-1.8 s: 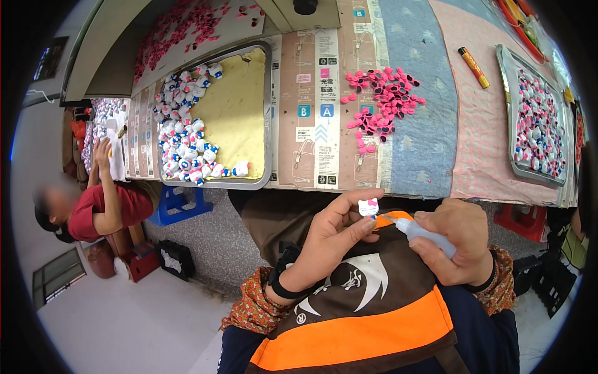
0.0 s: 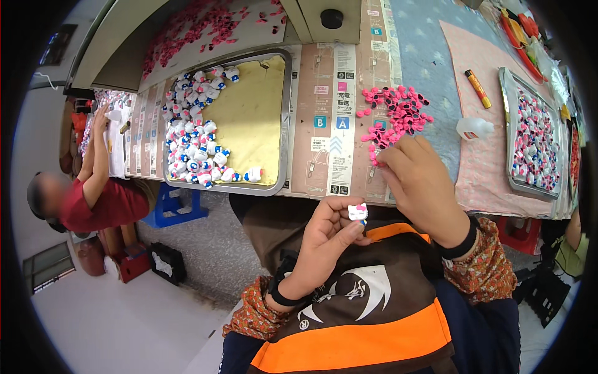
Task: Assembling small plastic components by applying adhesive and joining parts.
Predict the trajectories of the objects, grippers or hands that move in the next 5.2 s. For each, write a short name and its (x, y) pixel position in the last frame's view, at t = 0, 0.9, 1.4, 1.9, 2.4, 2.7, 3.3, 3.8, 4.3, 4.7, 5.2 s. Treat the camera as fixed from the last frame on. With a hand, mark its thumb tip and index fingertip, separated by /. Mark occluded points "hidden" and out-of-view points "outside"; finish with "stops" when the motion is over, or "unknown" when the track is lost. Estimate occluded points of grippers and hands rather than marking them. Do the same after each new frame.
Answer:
white and blue cat figurine: (358, 213) (358, 208) (359, 208) (359, 210) (359, 210) (359, 209) (354, 207) (364, 213) (366, 215) (369, 216) (371, 222)
tiny pink toy sunglasses: (377, 161) (386, 188) hidden hidden hidden hidden (400, 176) (369, 222) (371, 225) stops
left hand: (358, 223)/(360, 200) (354, 216)/(359, 193) (357, 217)/(361, 193) (356, 219)/(359, 194) (355, 218)/(359, 193) (357, 218)/(361, 192) (353, 219)/(353, 191) (362, 228)/(356, 201) (365, 230)/(360, 203) (367, 232)/(364, 204) (366, 236)/(368, 212)
right hand: (392, 172)/(389, 162) (395, 188)/(394, 185) (431, 155)/(431, 147) (412, 149)/(404, 139) (417, 156)/(412, 146) (410, 157)/(406, 148) (408, 178)/(401, 171) (382, 222)/(380, 216) (383, 230)/(382, 220) (381, 228)/(389, 221) (384, 231)/(393, 227)

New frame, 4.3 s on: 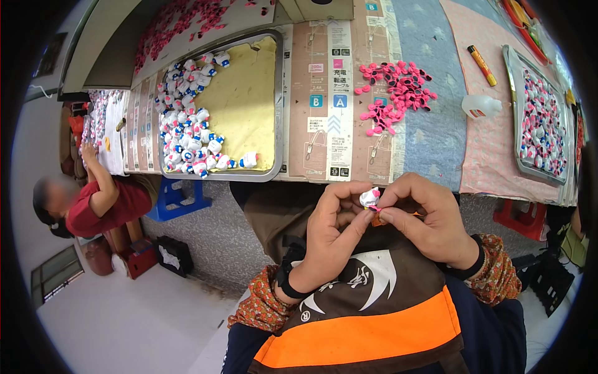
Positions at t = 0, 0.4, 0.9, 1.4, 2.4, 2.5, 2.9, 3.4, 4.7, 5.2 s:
white and blue cat figurine: (370, 198) (373, 200) (375, 205) (372, 207) (370, 212) (371, 213) (373, 215) (374, 211) (384, 216) (429, 192)
tiny pink toy sunglasses: (375, 209) (375, 209) (377, 213) (373, 213) (373, 217) (374, 218) (376, 219) (374, 216) (384, 222) (429, 198)
left hand: (369, 214)/(363, 185) (371, 216)/(367, 186) (370, 221)/(371, 195) (368, 218)/(368, 195) (364, 220)/(365, 200) (364, 222)/(367, 202) (365, 223)/(368, 203) (364, 211)/(370, 197) (376, 220)/(381, 203) (409, 202)/(418, 177)
right hand: (388, 214)/(387, 203) (386, 212)/(394, 204) (389, 215)/(399, 210) (385, 216)/(394, 209) (385, 218)/(395, 210) (384, 217)/(395, 209) (381, 220)/(390, 215) (385, 219)/(391, 210) (389, 222)/(399, 215) (438, 195)/(442, 186)

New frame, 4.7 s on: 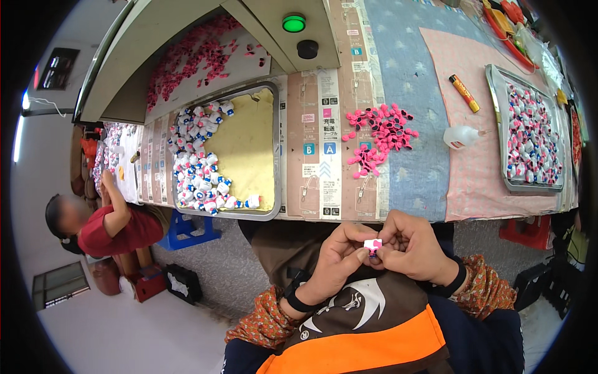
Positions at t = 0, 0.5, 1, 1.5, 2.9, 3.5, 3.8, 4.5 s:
translucent glue bottle: (461, 137) (461, 137) (461, 137) (461, 137) (461, 137) (462, 136) (464, 137) (473, 137)
white and blue cat figurine: (373, 247) (412, 223) hidden hidden hidden hidden hidden hidden
tiny pink toy sunglasses: (373, 252) (412, 229) hidden hidden hidden hidden hidden hidden
handful of pink toy sunglasses: (385, 127) (385, 127) (394, 122) (390, 126) (382, 125) (382, 119) (290, 88) hidden
left hand: (366, 251)/(370, 236) (393, 234)/(401, 210) (390, 138)/(395, 115) (373, 134)/(376, 129) (422, 158)/(412, 106) (400, 111)/(388, 108) (301, 70)/(304, 85) (242, 34)/(238, 31)
right hand: (377, 252)/(386, 246) (420, 226)/(424, 217) (538, 144)/(540, 149) (506, 149)/(508, 147) (458, 148)/(462, 133) (460, 147)/(464, 136) (462, 148)/(466, 135) (474, 151)/(477, 138)

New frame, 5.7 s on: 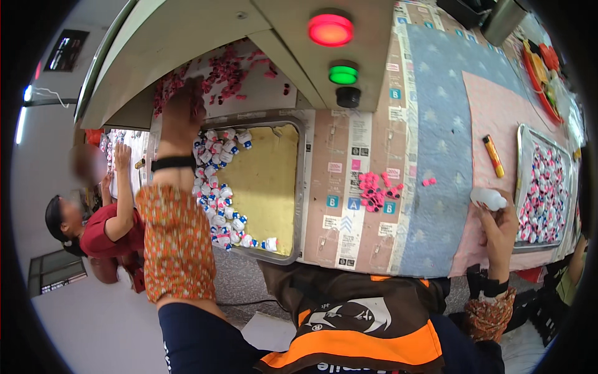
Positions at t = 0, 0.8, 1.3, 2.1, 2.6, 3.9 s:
translucent glue bottle: (488, 198) (483, 183) (486, 182) (502, 203) (452, 279) (411, 315)
white and blue cat figurine: hidden hidden hidden (224, 189) (356, 268) (372, 280)
handful of pink toy sunglasses: (194, 103) (402, 186) (385, 201) stops
left hand: (192, 83)/(198, 80) (426, 206)/(434, 197) (368, 211)/(374, 204) (229, 195)/(221, 187) (357, 274)/(366, 251) (373, 292)/(374, 267)
right hand: (483, 208)/(489, 193) (484, 200)/(486, 185) (485, 196)/(487, 181) (497, 212)/(501, 190) (448, 295)/(451, 260) (402, 318)/(409, 306)

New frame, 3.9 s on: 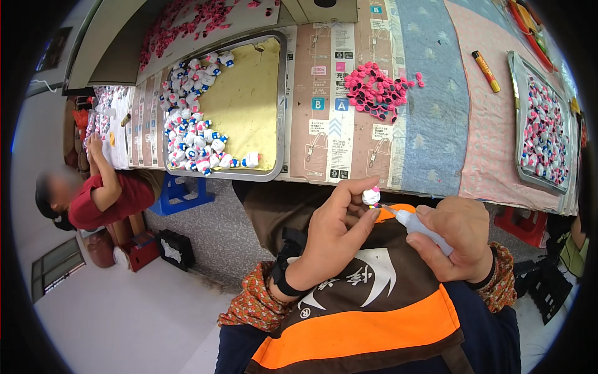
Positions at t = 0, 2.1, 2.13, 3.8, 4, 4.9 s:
translucent glue bottle: (423, 232) (481, 97) stops
tiny pink toy sunglasses: hidden hidden hidden hidden (419, 146) (391, 196)
left hand: (372, 213)/(372, 182) (371, 203)/(379, 179) (370, 202)/(379, 178) (363, 200)/(371, 176) (364, 201)/(371, 177) (368, 204)/(366, 178)
right hand: (413, 237)/(421, 214) (502, 116)/(512, 95) (507, 120)/(518, 101) (427, 143)/(425, 137) (425, 154)/(420, 140) (404, 196)/(405, 187)

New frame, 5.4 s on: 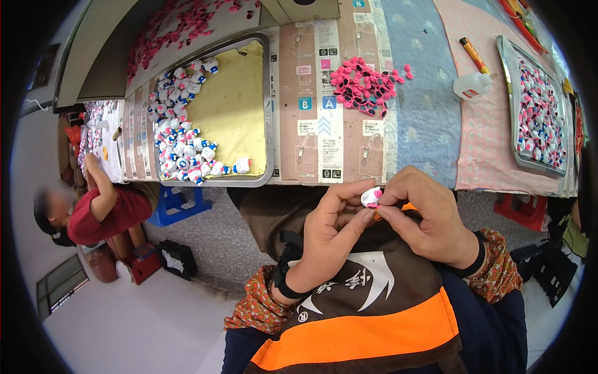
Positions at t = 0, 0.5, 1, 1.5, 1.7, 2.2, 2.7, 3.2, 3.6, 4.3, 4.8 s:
white and blue cat figurine: (371, 197) (374, 201) (372, 201) (373, 206) (372, 207) (373, 208) (378, 210) (379, 215) (369, 216) hidden hidden
tiny pink toy sunglasses: (373, 206) (376, 209) (376, 209) (376, 213) (375, 214) (374, 215) (382, 216) (381, 222) hidden hidden hidden
left hand: (368, 213)/(368, 184) (371, 214)/(372, 187) (365, 211)/(370, 187) (367, 213)/(373, 191) (365, 212)/(374, 193) (363, 210)/(372, 195) (372, 220)/(371, 201) (371, 224)/(371, 207) (373, 221)/(370, 207) (383, 253)/(371, 238) (384, 273)/(371, 270)
right hand: (387, 210)/(392, 200) (388, 212)/(396, 205) (387, 211)/(397, 206) (387, 215)/(399, 211) (384, 212)/(394, 206) (386, 213)/(389, 210) (384, 218)/(394, 208) (384, 221)/(398, 214) (374, 226)/(383, 217) (388, 266)/(402, 254) (391, 296)/(405, 282)

